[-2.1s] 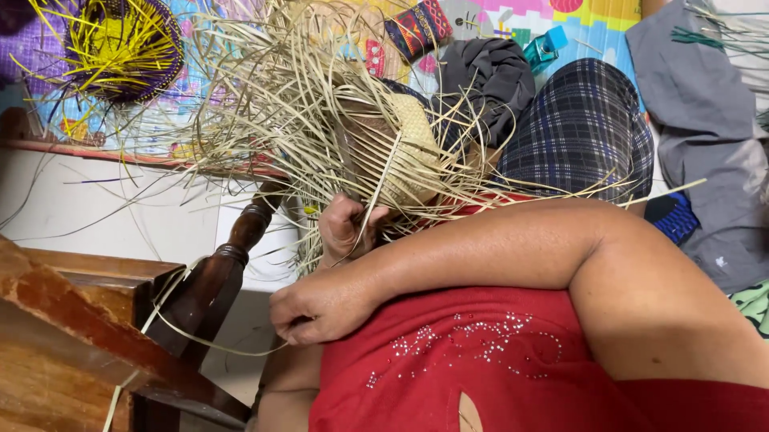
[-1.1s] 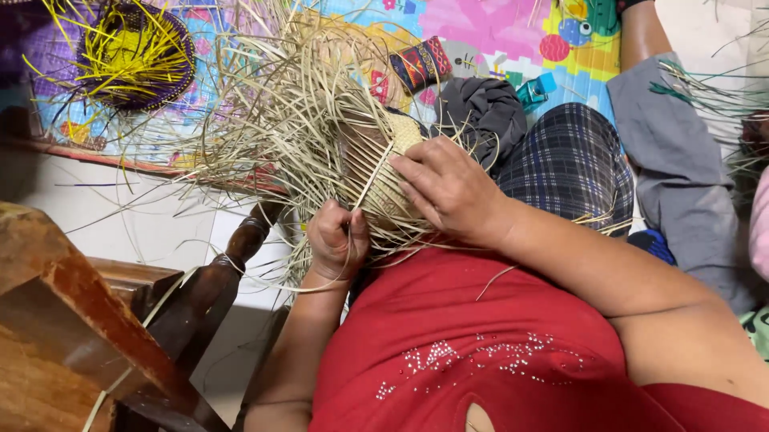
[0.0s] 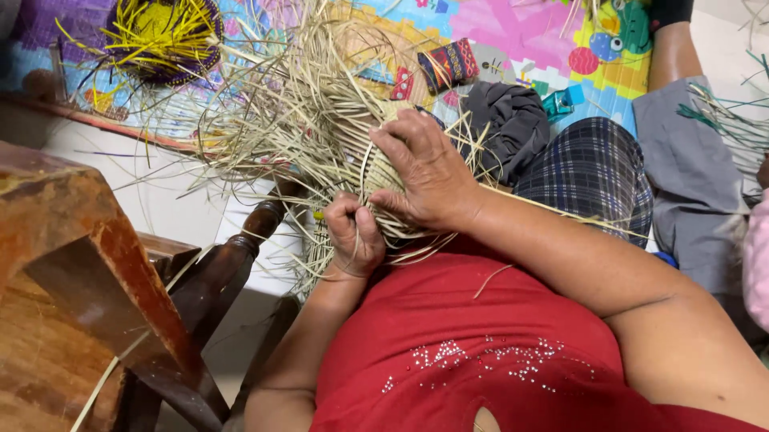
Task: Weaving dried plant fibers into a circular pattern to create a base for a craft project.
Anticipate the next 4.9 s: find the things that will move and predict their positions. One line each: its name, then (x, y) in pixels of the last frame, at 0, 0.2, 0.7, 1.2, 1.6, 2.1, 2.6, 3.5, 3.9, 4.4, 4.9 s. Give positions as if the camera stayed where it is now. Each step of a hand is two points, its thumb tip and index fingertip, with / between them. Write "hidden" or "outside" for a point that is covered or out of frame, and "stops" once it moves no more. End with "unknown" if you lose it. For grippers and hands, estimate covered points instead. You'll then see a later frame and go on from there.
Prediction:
partly woven straw basket: (370, 162) (370, 163) (375, 159) (378, 138) (374, 142) (379, 165) (375, 169) (371, 174) (372, 173) (379, 167) (380, 171)
left hand: (362, 212)/(361, 208) (353, 207)/(358, 207) (353, 229)/(357, 228) (367, 298)/(357, 245) (345, 202)/(344, 195) (359, 216)/(351, 199) (358, 194)/(359, 200) (347, 201)/(342, 208) (340, 213)/(335, 217) (344, 208)/(338, 214) (343, 216)/(338, 218)
right hand: (367, 203)/(369, 131) (360, 207)/(369, 124) (358, 198)/(376, 121) (366, 185)/(384, 111) (358, 191)/(378, 121) (369, 203)/(383, 136) (366, 205)/(379, 138) (377, 226)/(368, 134) (575, 44)/(595, 16) (528, 110)/(572, 125) (529, 108)/(568, 102)

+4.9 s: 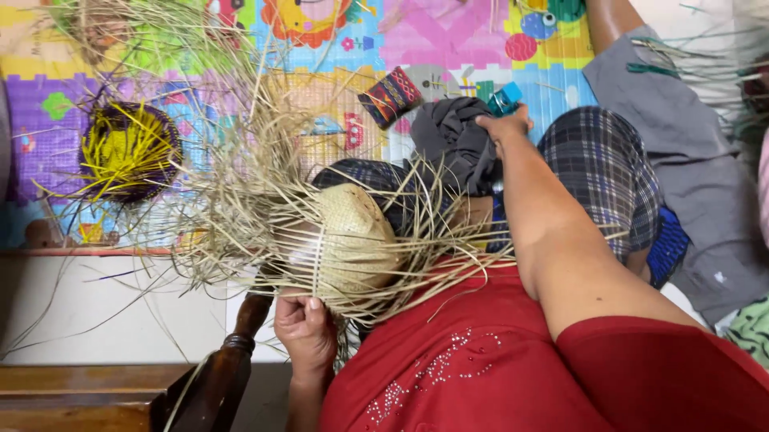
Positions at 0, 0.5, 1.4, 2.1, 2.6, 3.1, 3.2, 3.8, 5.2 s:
partly woven straw basket: (339, 246) (347, 248) (350, 253) (357, 253) (364, 257) (368, 276) (372, 279) (394, 287) (425, 252)
small teal bottle: (503, 101) (452, 105) (330, 132) (320, 105) stops
dark gray cloth: (454, 139) (416, 132) (374, 147) (383, 158) (383, 158) (383, 158) (383, 158) (383, 158) hidden
left hand: (314, 301)/(310, 305) (322, 305)/(317, 305) (330, 308)/(324, 310) (336, 304)/(333, 306) (342, 304)/(336, 305) (352, 325)/(345, 332) (353, 332)/(345, 340) (368, 349)/(356, 360) (401, 290)/(396, 298)
right hand: (479, 120)/(516, 102) (444, 120)/(458, 103) (348, 150)/(335, 119) (345, 176)/(340, 187) (359, 186)/(345, 197) (378, 195)/(364, 215) (385, 195)/(368, 214) (415, 195)/(382, 192) (455, 182)/(421, 197)

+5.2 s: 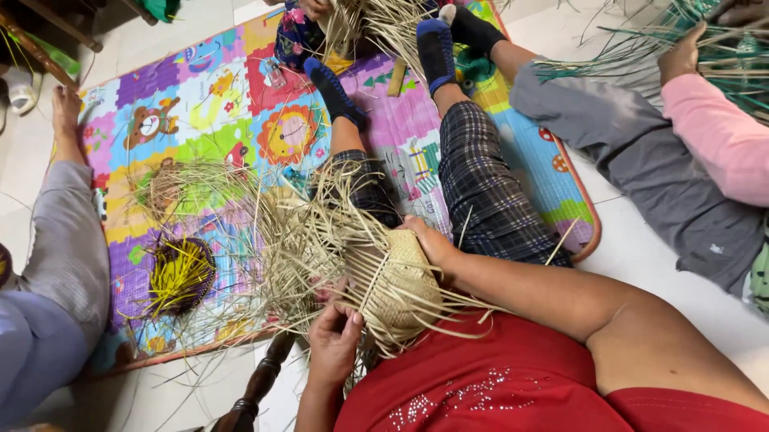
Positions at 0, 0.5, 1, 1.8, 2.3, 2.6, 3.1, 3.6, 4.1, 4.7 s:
partly woven straw basket: (390, 282) (398, 271) (389, 281) (386, 280) (388, 269) (387, 264) (387, 260) (373, 249) (386, 252) (388, 253)
left hand: (363, 318)/(360, 326) (366, 300)/(360, 314) (360, 329)/(353, 336) (357, 326)/(352, 338) (361, 304)/(358, 309) (358, 301)/(354, 302) (360, 300)/(356, 303) (361, 290)/(357, 293) (366, 288)/(363, 293) (370, 296)/(366, 299)
right hand: (410, 217)/(391, 236) (405, 206)/(399, 226) (403, 211)/(385, 230) (397, 211)/(378, 229) (399, 208)/(387, 230) (408, 205)/(403, 227) (406, 202)/(398, 221) (369, 301)/(359, 275) (397, 295)/(411, 215) (426, 273)/(415, 208)

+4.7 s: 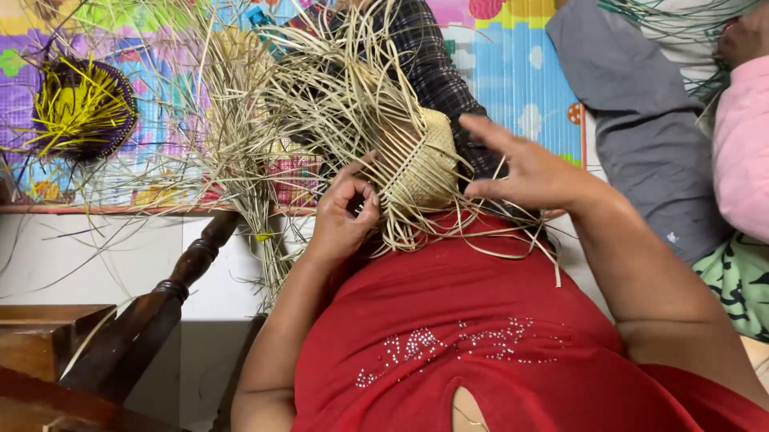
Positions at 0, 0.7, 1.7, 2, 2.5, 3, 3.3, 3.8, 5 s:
partly woven straw basket: (411, 162) (403, 153) (409, 142) (408, 141) (409, 140) (409, 139) (408, 136) (407, 136) (402, 139)
left hand: (376, 205)/(372, 207) (366, 199)/(361, 204) (374, 189)/(373, 195) (376, 186)/(379, 190) (382, 188)/(380, 186) (381, 189)/(378, 188) (381, 189)/(377, 188) (378, 189)/(379, 190) (382, 189)/(379, 174)
right hand: (464, 193)/(464, 116) (401, 210)/(388, 192) (407, 199)/(398, 183) (408, 200)/(400, 185) (408, 197)/(400, 184) (417, 192)/(395, 169) (406, 191)/(387, 174) (405, 187)/(385, 167) (404, 199)/(386, 163)

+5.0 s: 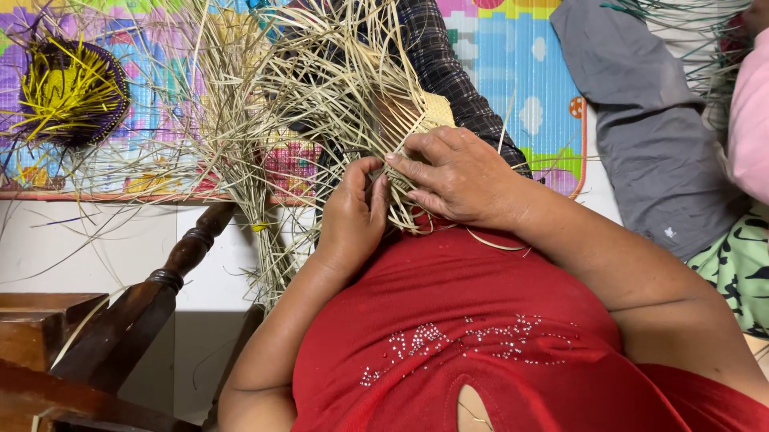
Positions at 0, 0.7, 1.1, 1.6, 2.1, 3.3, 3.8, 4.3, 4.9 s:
left hand: (384, 180)/(381, 165) (383, 178)/(379, 164) (385, 181)/(382, 165) (381, 181)/(387, 169) (382, 183)/(390, 175) (375, 182)/(386, 188) (378, 184)/(389, 182) stops
right hand: (406, 191)/(389, 154) (409, 195)/(392, 150) (411, 194)/(398, 157) (412, 193)/(398, 158) (410, 191)/(397, 158) (411, 192)/(387, 165) (402, 171)/(393, 163) (390, 177)/(399, 159) (398, 173)/(392, 160)

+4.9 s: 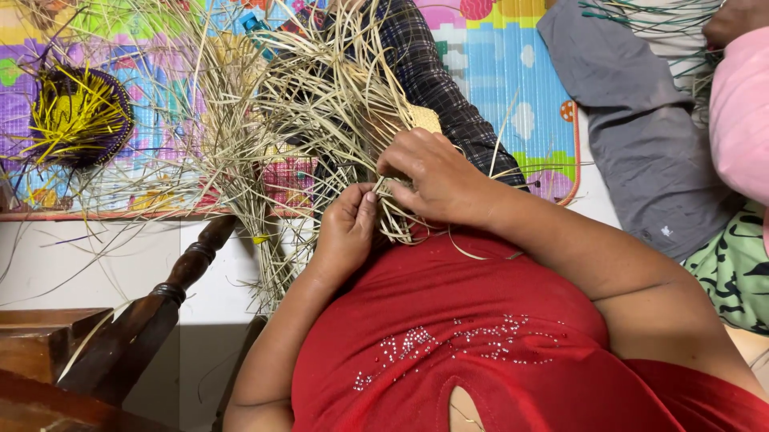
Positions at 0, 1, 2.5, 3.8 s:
left hand: (371, 197)/(386, 193) (382, 201)/(378, 202) (390, 222)/(397, 198) (378, 189)/(382, 172)
right hand: (391, 182)/(386, 170) (388, 176)/(378, 178) (394, 167)/(399, 172) (387, 181)/(395, 179)

